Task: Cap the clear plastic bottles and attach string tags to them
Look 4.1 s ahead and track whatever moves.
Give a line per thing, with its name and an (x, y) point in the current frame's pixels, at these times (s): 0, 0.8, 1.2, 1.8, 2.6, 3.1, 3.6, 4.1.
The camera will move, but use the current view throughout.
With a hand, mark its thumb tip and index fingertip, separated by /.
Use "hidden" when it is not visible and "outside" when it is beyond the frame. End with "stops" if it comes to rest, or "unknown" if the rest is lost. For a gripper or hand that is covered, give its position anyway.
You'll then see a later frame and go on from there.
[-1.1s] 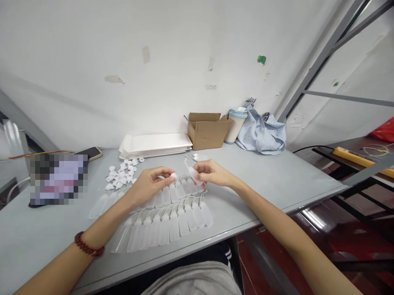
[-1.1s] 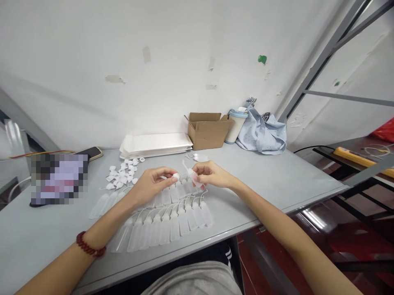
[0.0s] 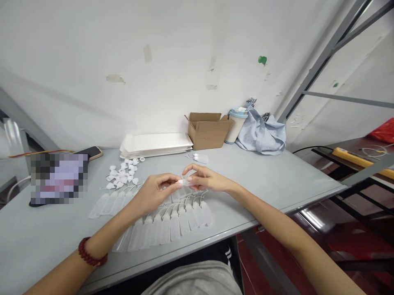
clear plastic bottle: (188, 180) (187, 177) (188, 181) (188, 179) (186, 179) (185, 179) (185, 179) (203, 160)
white bottle cap: (180, 182) (178, 178) (180, 180) (180, 183) (178, 180) (176, 181) (177, 182) (195, 160)
left hand: (183, 183)/(183, 185) (182, 180)/(183, 185) (181, 179)/(175, 193) (181, 184)/(181, 186) (181, 181)/(178, 183) (181, 182)/(174, 196) (180, 185)/(177, 185) (143, 161)/(142, 158)
right hand: (187, 179)/(184, 178) (187, 175)/(178, 176) (186, 177)/(175, 179) (186, 176)/(175, 172) (185, 174)/(185, 183) (185, 177)/(184, 181) (183, 173)/(195, 182) (199, 162)/(199, 159)

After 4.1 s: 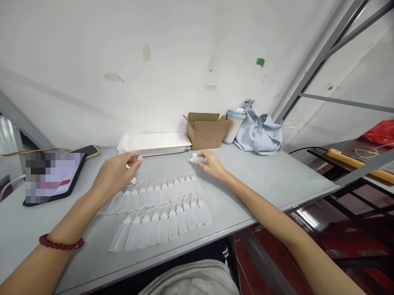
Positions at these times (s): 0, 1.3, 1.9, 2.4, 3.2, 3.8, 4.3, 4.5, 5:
clear plastic bottle: (196, 184) (197, 184) (192, 168) (182, 179) stops
white bottle cap: hidden hidden (160, 167) (169, 175) (173, 179) (173, 177) (175, 178) stops
right hand: (197, 162)/(197, 159) (196, 182)/(207, 181) (191, 173)/(198, 172) (179, 185)/(190, 182) (178, 187)/(187, 181) (181, 182)/(185, 180) (181, 183)/(184, 179) (180, 186)/(184, 180) (178, 188)/(185, 179)

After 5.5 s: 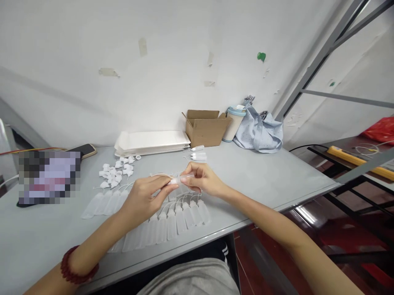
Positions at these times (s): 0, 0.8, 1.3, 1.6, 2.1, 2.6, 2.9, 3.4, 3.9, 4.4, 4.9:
clear plastic bottle: (184, 178) (199, 158) stops
clear plastic bottle: (190, 185) (190, 185) (190, 185) (190, 185) (190, 184) (189, 170) (186, 171) (181, 178) (181, 180) (179, 182) (180, 178)
white bottle cap: (174, 181) (192, 159) stops
white bottle cap: hidden hidden hidden hidden (134, 171) (140, 166) (162, 175) (169, 176) (171, 180) (171, 181) (168, 178)
left hand: (175, 183)/(173, 191) (145, 164)/(147, 164) (128, 168)/(130, 169) (133, 170)/(136, 172) (134, 172)/(135, 175) (143, 169)/(139, 168) (165, 176)/(163, 173) (171, 176)/(173, 175) (173, 181)/(174, 182) (177, 180)/(174, 190) (173, 178)/(172, 188)
right hand: (180, 180)/(186, 179) (195, 159)/(197, 157) (198, 161)/(199, 158) (199, 160)/(198, 155) (190, 182)/(202, 182) (191, 175)/(198, 176) (185, 173)/(188, 175) (181, 175)/(184, 185) (178, 173)/(183, 181) (178, 176)/(179, 179) (177, 181)/(179, 177)

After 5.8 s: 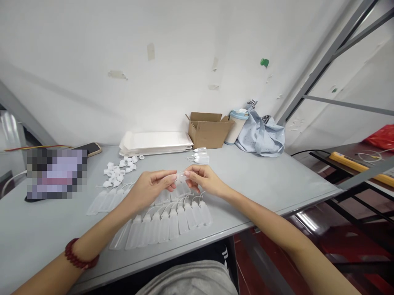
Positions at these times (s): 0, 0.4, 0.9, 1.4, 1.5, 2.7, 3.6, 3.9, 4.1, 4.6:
clear plastic bottle: (183, 177) (181, 180) (182, 180) (183, 175) (183, 178) (183, 180) (199, 166) (202, 162) stops
white bottle cap: (177, 177) (174, 182) (174, 180) (172, 178) (174, 180) (175, 182) (191, 168) (196, 162) stops
left hand: (178, 177)/(178, 183) (178, 183)/(178, 182) (179, 181)/(175, 193) (177, 179)/(172, 191) (177, 182)/(176, 187) (178, 183)/(170, 197) (136, 164)/(140, 162) (124, 168)/(128, 168) (126, 170)/(127, 174) (142, 166)/(143, 161)
right hand: (184, 172)/(186, 180) (184, 173)/(188, 183) (185, 171)/(191, 185) (182, 178)/(183, 175) (183, 176)/(186, 180) (183, 178)/(191, 186) (197, 166)/(198, 170) (201, 166)/(202, 164) (198, 165)/(199, 163) (187, 185)/(195, 189)

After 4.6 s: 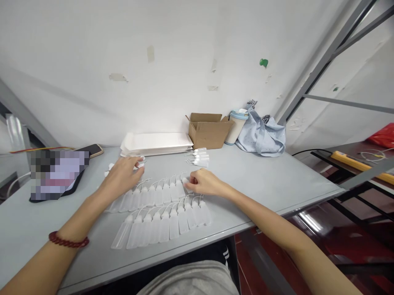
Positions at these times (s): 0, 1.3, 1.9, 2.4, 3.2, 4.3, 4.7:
clear plastic bottle: (187, 186) (181, 179) (183, 183) (182, 179) (183, 175) (183, 179) (184, 183)
white bottle cap: (140, 164) (172, 176) (174, 180) (173, 179) (172, 178) (176, 179) (177, 184)
left hand: (143, 167)/(144, 162) (177, 178)/(174, 179) (179, 180)/(176, 187) (178, 182)/(177, 185) (177, 180)/(172, 187) (177, 180)/(169, 196) (175, 187)/(169, 196)
right hand: (188, 185)/(196, 189) (183, 175)/(184, 187) (181, 176)/(182, 184) (183, 173)/(190, 185) (181, 177)/(183, 177) (182, 176)/(185, 182) (181, 177)/(196, 184)

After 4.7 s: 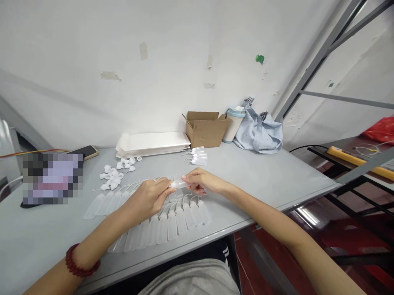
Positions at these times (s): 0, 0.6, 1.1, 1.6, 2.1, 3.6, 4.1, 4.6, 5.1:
clear plastic bottle: (181, 184) (193, 167) (201, 163) stops
clear plastic bottle: (178, 191) (178, 191) (178, 191) (179, 190) (179, 182) (177, 178) stops
white bottle cap: (173, 185) (186, 166) (195, 162) stops
white bottle cap: hidden hidden hidden (142, 167) (152, 171) (167, 175) stops
right hand: (178, 178)/(194, 184) (192, 164)/(201, 173) (200, 164)/(205, 164) (184, 187)/(187, 191) (179, 186)/(188, 188) (177, 182)/(181, 177) (178, 182)/(181, 181) (177, 184)/(181, 179) (179, 182)/(182, 182)

